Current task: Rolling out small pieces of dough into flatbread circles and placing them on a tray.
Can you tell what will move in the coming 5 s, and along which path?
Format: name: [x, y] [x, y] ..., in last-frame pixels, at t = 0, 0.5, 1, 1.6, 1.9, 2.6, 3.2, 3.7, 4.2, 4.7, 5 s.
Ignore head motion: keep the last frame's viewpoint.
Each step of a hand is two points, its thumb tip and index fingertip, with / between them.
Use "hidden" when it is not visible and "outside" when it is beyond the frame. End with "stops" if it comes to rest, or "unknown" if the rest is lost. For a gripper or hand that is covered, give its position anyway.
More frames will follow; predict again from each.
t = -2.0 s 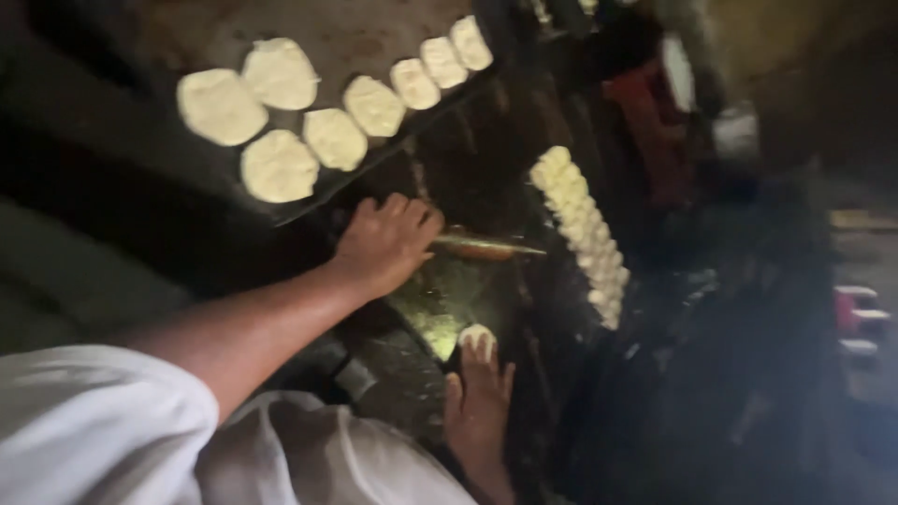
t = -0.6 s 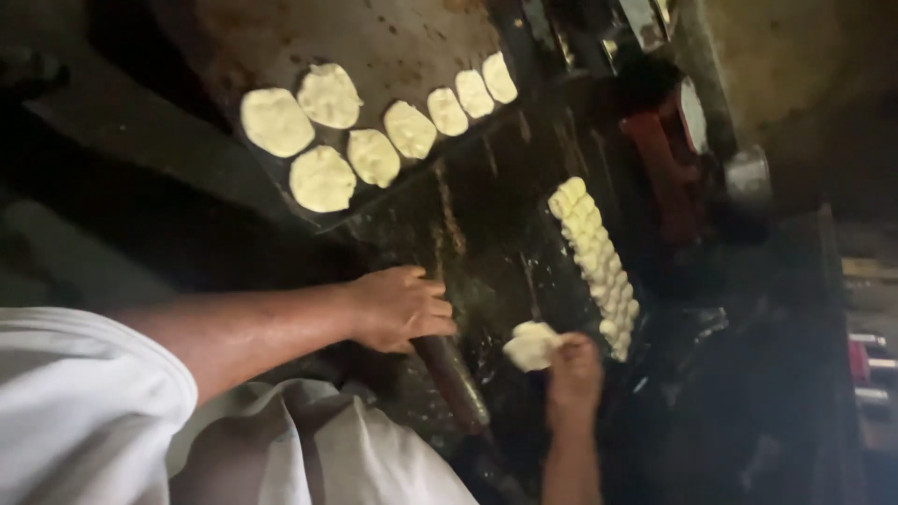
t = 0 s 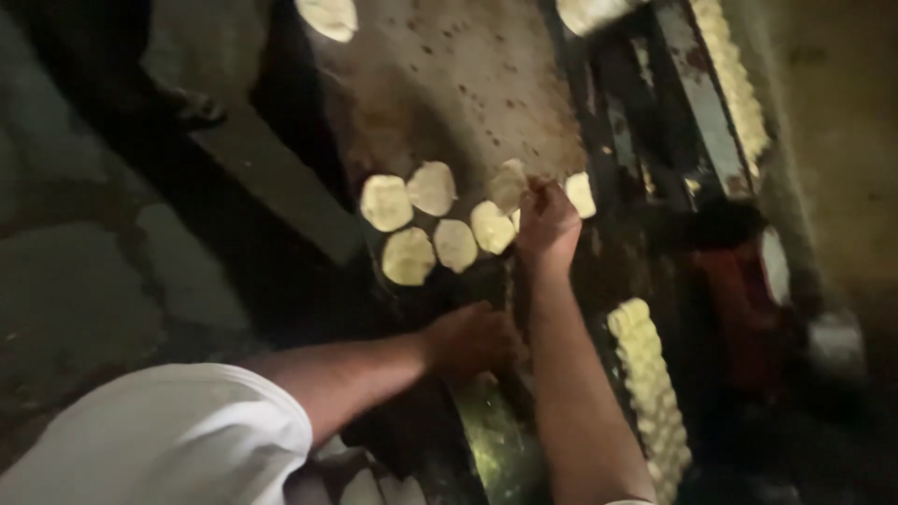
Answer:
wooden rolling pin: [516, 386] [511, 385] [521, 386] [526, 362] [536, 366] [531, 353] [522, 457] [501, 459] [474, 458] [510, 403] [509, 398]
piece of dough: [509, 185] [470, 186] [485, 185] stops
piece of dough: hidden hidden hidden hidden [668, 471] [576, 470] [597, 493] [597, 493] [533, 466] [543, 234] [510, 175]
left hand: [490, 373]/[517, 353] [494, 368]/[515, 356] [493, 373]/[526, 354] [505, 366]/[527, 330] [510, 369]/[534, 333] [506, 355]/[528, 320] [506, 447]/[526, 413] [476, 432]/[508, 433] [444, 435]/[482, 428] [482, 376]/[510, 365] [481, 378]/[507, 365]
right hand: [519, 198]/[520, 189] [467, 200]/[484, 166] [537, 188]/[535, 165] [584, 483]/[592, 471] [637, 476]/[648, 466] [504, 480]/[543, 452] outside outside/[549, 494] [525, 463]/[533, 459] [570, 233]/[568, 225] [532, 186]/[524, 178]

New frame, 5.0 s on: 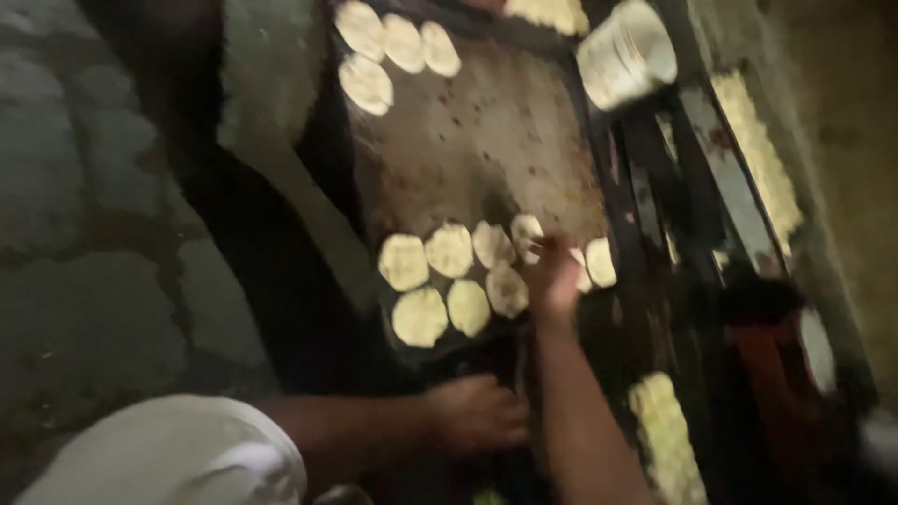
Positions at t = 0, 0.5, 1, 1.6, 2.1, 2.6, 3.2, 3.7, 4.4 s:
wooden rolling pin: [522, 474] [521, 466] [521, 457] [525, 449] [557, 429] outside outside hidden hidden
piece of dough: [528, 236] [555, 243] stops
piece of dough: hidden hidden outside outside outside outside outside outside [588, 238]
left hand: [492, 447]/[521, 435] [485, 452]/[513, 441] [493, 456]/[523, 416] [502, 445]/[531, 403] [527, 423]/[551, 382] outside/[570, 491] outside [481, 490]/[504, 476] [482, 423]/[487, 420]
right hand: [553, 247]/[546, 239] [610, 303]/[609, 288] outside outside outside outside outside outside [598, 261]/[592, 247]

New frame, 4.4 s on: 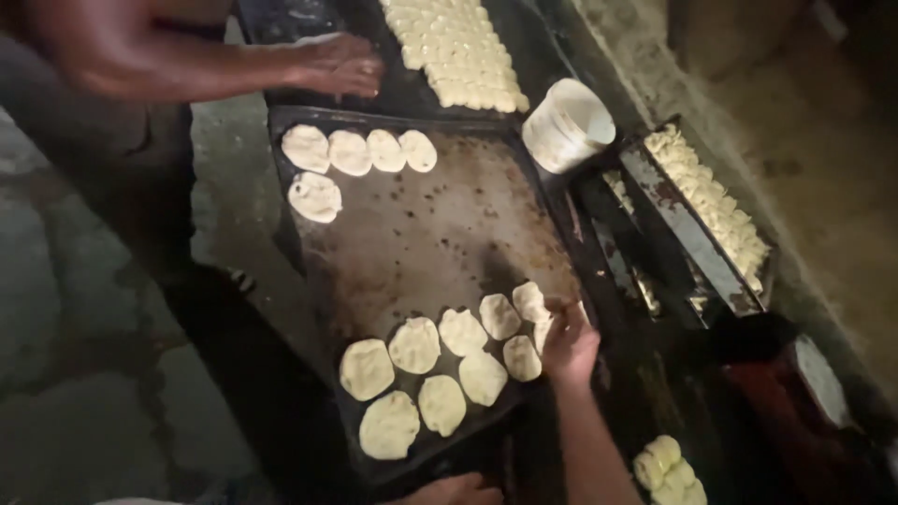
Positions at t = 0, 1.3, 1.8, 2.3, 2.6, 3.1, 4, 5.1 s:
piece of dough: hidden outside outside outside outside outside [545, 282] [545, 282]
left hand: [478, 504]/[483, 500] outside/[518, 486] outside/[515, 468] outside outside outside outside outside/[530, 483]
right hand: [551, 307]/[543, 294] outside/[724, 502] outside outside outside outside [644, 314]/[636, 315] outside

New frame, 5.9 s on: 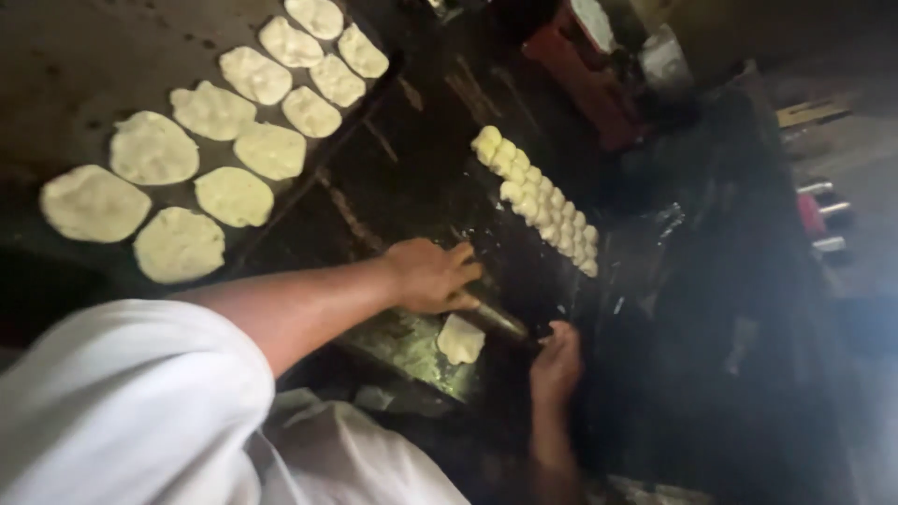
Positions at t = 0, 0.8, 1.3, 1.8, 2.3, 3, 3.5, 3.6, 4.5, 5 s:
wooden rolling pin: [470, 304] [391, 347] [387, 340] [382, 334] [378, 327] [380, 299] [396, 259] [401, 261] [434, 344] [388, 342]
piece of dough: [460, 339] [471, 319] [79, 170] outside stops
piece of dough: hidden hidden hidden hidden hidden [526, 192] [450, 338] [450, 342] [455, 327] [466, 323]
left hand: [465, 310]/[467, 275] [354, 357]/[384, 321] [360, 309]/[373, 277] [367, 293]/[374, 264] [332, 334]/[356, 304] [348, 318]/[370, 270] [378, 278]/[381, 236] [378, 281]/[382, 236] [394, 353]/[425, 314] [357, 352]/[385, 312]
right hand: [551, 336]/[547, 330] [493, 308]/[500, 302] [132, 160]/[125, 149] [31, 155]/outside [299, 172]/[293, 161] [531, 208]/[536, 184] [449, 362]/[470, 319] [426, 369]/[452, 328] [503, 364]/[502, 357] [486, 314]/[496, 307]

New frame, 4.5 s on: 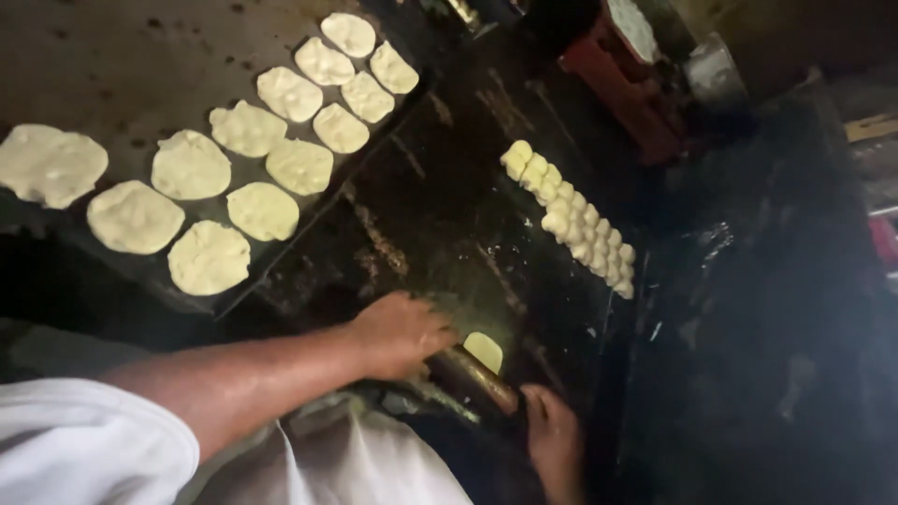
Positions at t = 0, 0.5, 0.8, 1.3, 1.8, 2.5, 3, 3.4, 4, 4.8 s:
wooden rolling pin: [460, 369] [414, 366] [443, 326] hidden hidden [400, 340] [401, 299] [403, 276] [473, 341] [398, 381]
piece of dough: [483, 352] [494, 348] [315, 232] [88, 125] stops
piece of dough: hidden hidden hidden hidden hidden [536, 230] [552, 304] [474, 361] [471, 384] [472, 361]
left hand: [419, 377]/[452, 337] [382, 374]/[412, 335] [406, 347]/[426, 300] [425, 326]/[436, 305] [403, 352]/[429, 307] [365, 357]/[388, 309] [380, 329]/[386, 281] [392, 305]/[385, 266] [474, 341]/[471, 301] [362, 389]/[402, 354]
right hand: [531, 390]/[530, 382] [515, 339]/[525, 332] [362, 205]/[363, 194] [158, 122]/[146, 96] [123, 139]/[103, 91] [520, 236]/[524, 219] [550, 304]/[574, 276] [480, 387]/[502, 352] [570, 368]/[568, 357] [500, 366]/[510, 356]

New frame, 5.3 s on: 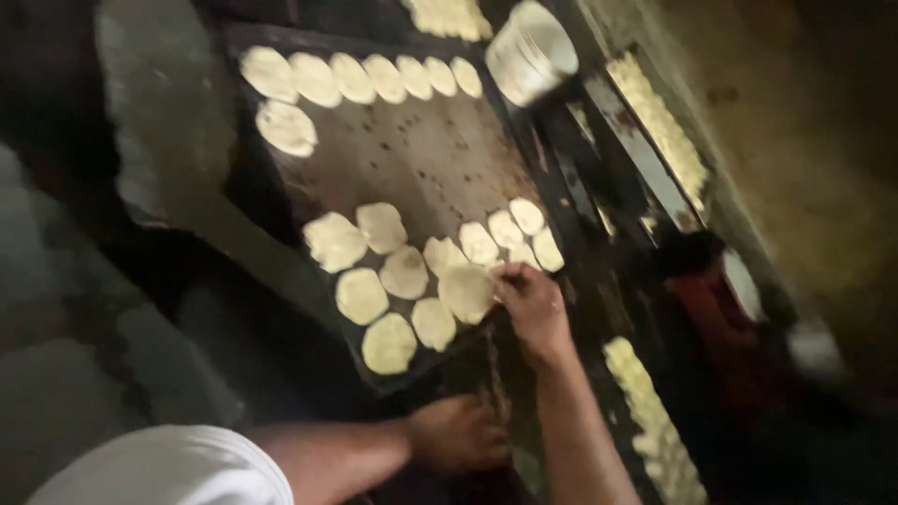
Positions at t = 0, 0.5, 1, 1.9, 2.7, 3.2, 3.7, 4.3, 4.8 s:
wooden rolling pin: hidden hidden hidden [491, 462] [532, 412] [569, 486] outside [501, 499] outside
piece of dough: [466, 292] [422, 221] [418, 214] [438, 210] stops
piece of dough: hidden hidden hidden [642, 431] outside outside outside outside outside
right hand: [499, 288]/[497, 280] [435, 229]/[436, 202] [415, 232]/[417, 207] [626, 440]/[645, 427] outside outside outside outside outside

